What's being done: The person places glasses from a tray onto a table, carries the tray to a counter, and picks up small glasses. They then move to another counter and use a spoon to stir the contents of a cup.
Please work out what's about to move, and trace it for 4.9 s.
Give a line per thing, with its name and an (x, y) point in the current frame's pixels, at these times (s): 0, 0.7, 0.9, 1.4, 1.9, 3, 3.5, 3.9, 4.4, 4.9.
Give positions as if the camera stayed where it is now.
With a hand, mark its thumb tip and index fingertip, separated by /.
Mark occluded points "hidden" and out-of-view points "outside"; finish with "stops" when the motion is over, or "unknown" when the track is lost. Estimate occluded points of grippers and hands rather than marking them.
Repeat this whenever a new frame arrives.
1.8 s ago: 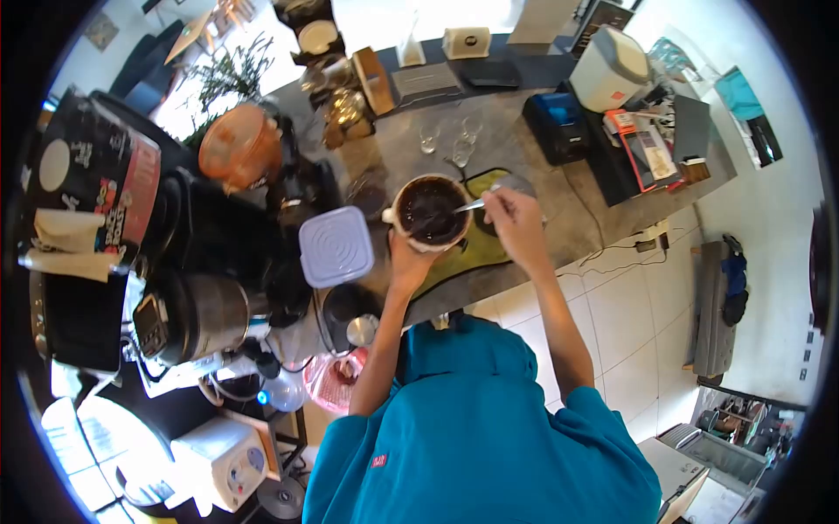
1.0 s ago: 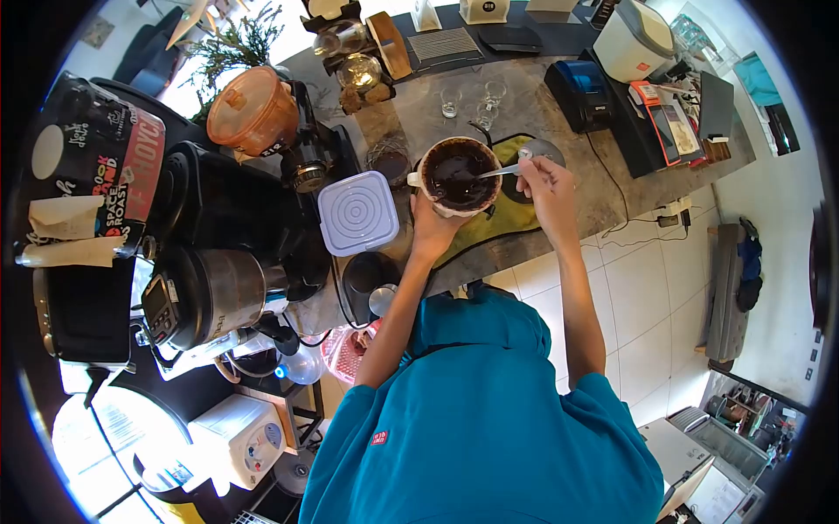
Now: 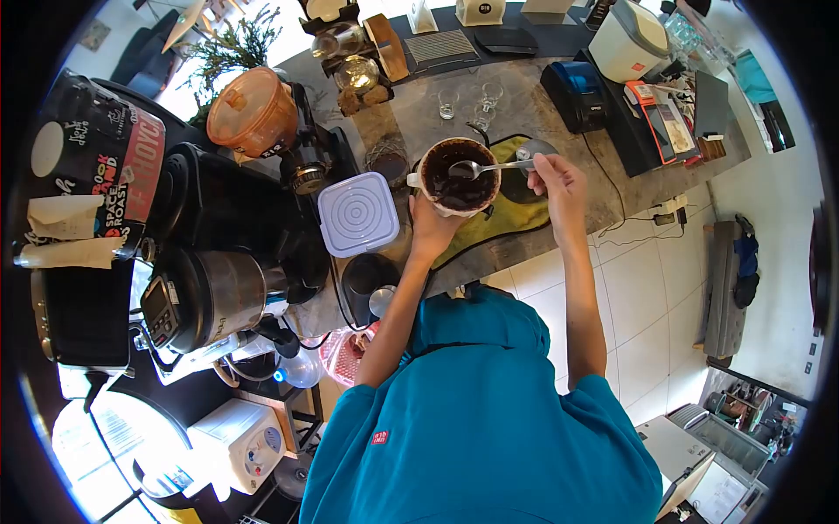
metal spoon: (499, 166) (498, 166) (496, 166) (496, 166) (496, 169) (489, 168) (496, 157) stops
right hand: (538, 155)/(528, 173) (535, 156)/(529, 177) (531, 154)/(526, 176) (533, 155)/(527, 173) (532, 156)/(524, 174) (506, 156)/(511, 163) (520, 144)/(523, 155) (511, 140)/(516, 148) (521, 128)/(526, 133) (514, 135)/(521, 156)

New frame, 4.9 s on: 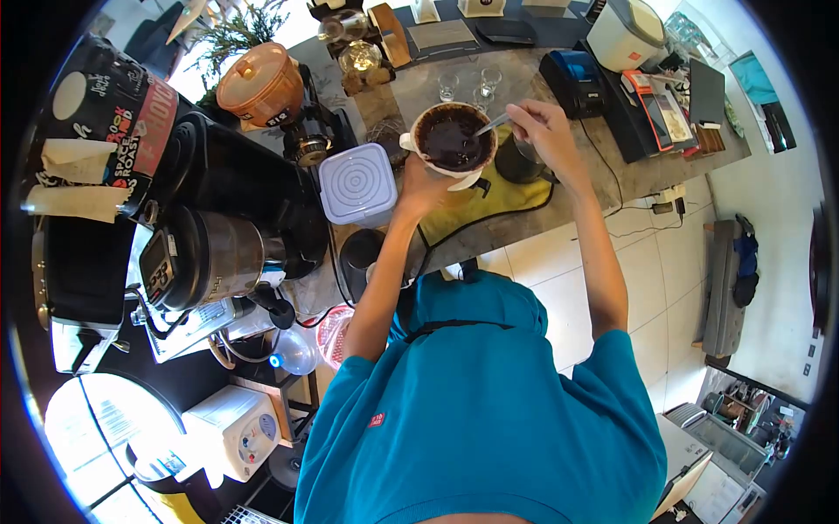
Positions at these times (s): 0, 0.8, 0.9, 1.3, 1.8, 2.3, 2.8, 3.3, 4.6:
metal spoon: (489, 126) (491, 133) (487, 132) (481, 136) (472, 129) (469, 120) (475, 115) (470, 126) (480, 111)
left hand: (473, 172)/(451, 133) (470, 175)/(451, 140) (470, 177)/(451, 139) (465, 178)/(441, 143) (471, 193)/(417, 162) (473, 181)/(428, 157) (478, 186)/(432, 157) (477, 183)/(435, 155) (476, 186)/(428, 155)
right hand: (510, 109)/(517, 130) (512, 116)/(515, 138) (511, 119)/(515, 139) (509, 118)/(512, 138) (484, 112)/(496, 123) (486, 94)/(493, 107) (495, 83)/(503, 101) (478, 102)/(488, 118) (499, 87)/(499, 95)

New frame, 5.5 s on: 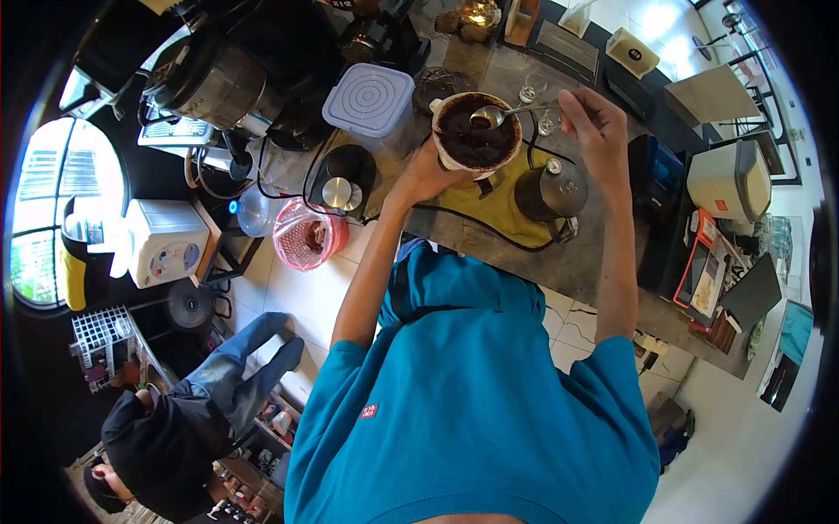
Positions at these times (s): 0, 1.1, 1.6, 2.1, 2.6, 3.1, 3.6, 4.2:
metal spoon: (519, 110) (516, 121) (521, 114) (524, 125) (526, 92) (462, 69) hidden hidden
left hand: (481, 177)/(467, 127) (476, 167)/(458, 120) (473, 161)/(458, 124) (460, 168)/(451, 133) (470, 177)/(447, 133) (470, 177)/(445, 133) (430, 194)/(408, 155) (216, 351)/(210, 340)
right hand: (563, 94)/(560, 117) (538, 111)/(539, 125) (564, 101)/(559, 121) (564, 116)/(562, 124) (573, 75)/(572, 96) (470, 51)/(482, 63) (494, 7)/(487, 13) (208, 344)/(203, 339)

